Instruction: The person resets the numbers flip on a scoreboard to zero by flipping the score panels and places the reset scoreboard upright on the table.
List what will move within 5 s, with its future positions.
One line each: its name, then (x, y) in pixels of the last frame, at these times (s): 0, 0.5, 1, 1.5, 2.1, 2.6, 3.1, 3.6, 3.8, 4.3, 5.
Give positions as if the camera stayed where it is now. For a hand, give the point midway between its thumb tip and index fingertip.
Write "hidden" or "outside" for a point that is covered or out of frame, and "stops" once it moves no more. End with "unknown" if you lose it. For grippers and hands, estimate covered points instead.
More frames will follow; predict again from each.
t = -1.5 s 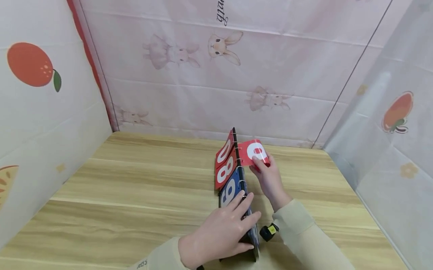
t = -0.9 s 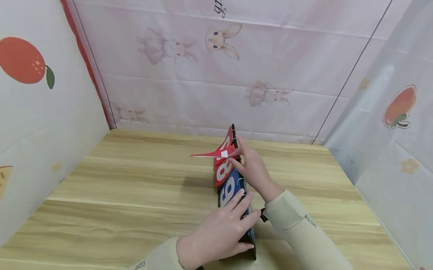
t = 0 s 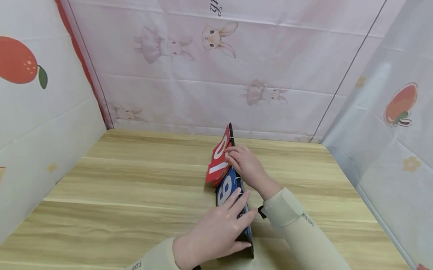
right hand: (223, 160) (235, 154) (235, 163) (244, 156) (238, 146) (229, 150) (227, 153) (236, 157) (234, 158) (242, 154) (233, 146)

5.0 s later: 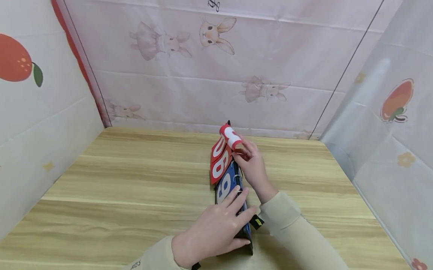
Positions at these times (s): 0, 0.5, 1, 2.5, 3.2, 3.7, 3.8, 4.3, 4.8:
right hand: (232, 144) (226, 149) (223, 154) (245, 154) (229, 143) (222, 159) (222, 159) (229, 150) (231, 161)

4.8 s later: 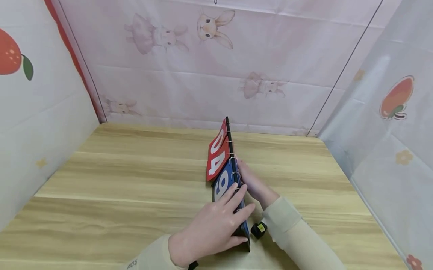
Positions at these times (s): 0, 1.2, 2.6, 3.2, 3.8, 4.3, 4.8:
right hand: (229, 158) (236, 139) (228, 144) (229, 159) (239, 158) (247, 141) (248, 132)

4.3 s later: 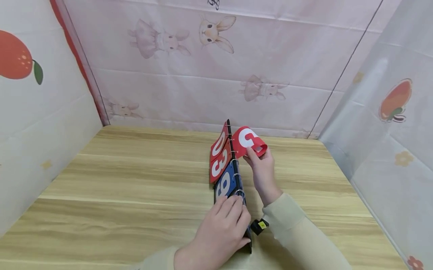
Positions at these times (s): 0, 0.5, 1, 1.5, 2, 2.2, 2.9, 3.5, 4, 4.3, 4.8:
right hand: (248, 143) (249, 134) (219, 152) (229, 147) (230, 158) (230, 160) (243, 153) (247, 142) (231, 145) stops

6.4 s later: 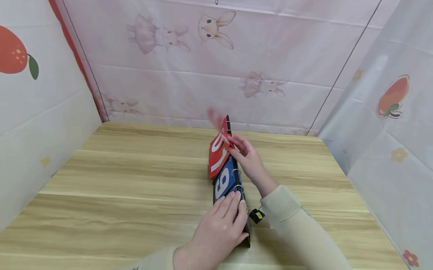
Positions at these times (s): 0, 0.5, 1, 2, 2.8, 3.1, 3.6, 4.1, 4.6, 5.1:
right hand: (229, 140) (221, 150) (236, 174) (251, 174) (278, 164) (251, 169) (229, 181) (244, 181) (239, 182) (257, 173)

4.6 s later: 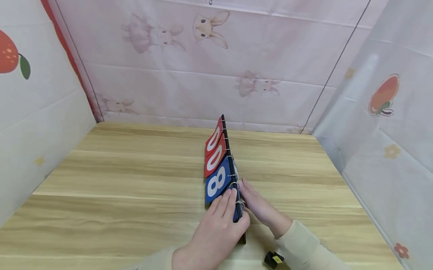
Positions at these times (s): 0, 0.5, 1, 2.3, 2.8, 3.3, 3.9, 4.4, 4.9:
right hand: (235, 180) (252, 170) (254, 156) (224, 173) (239, 158) (232, 176) (252, 165) (235, 164) (226, 166)

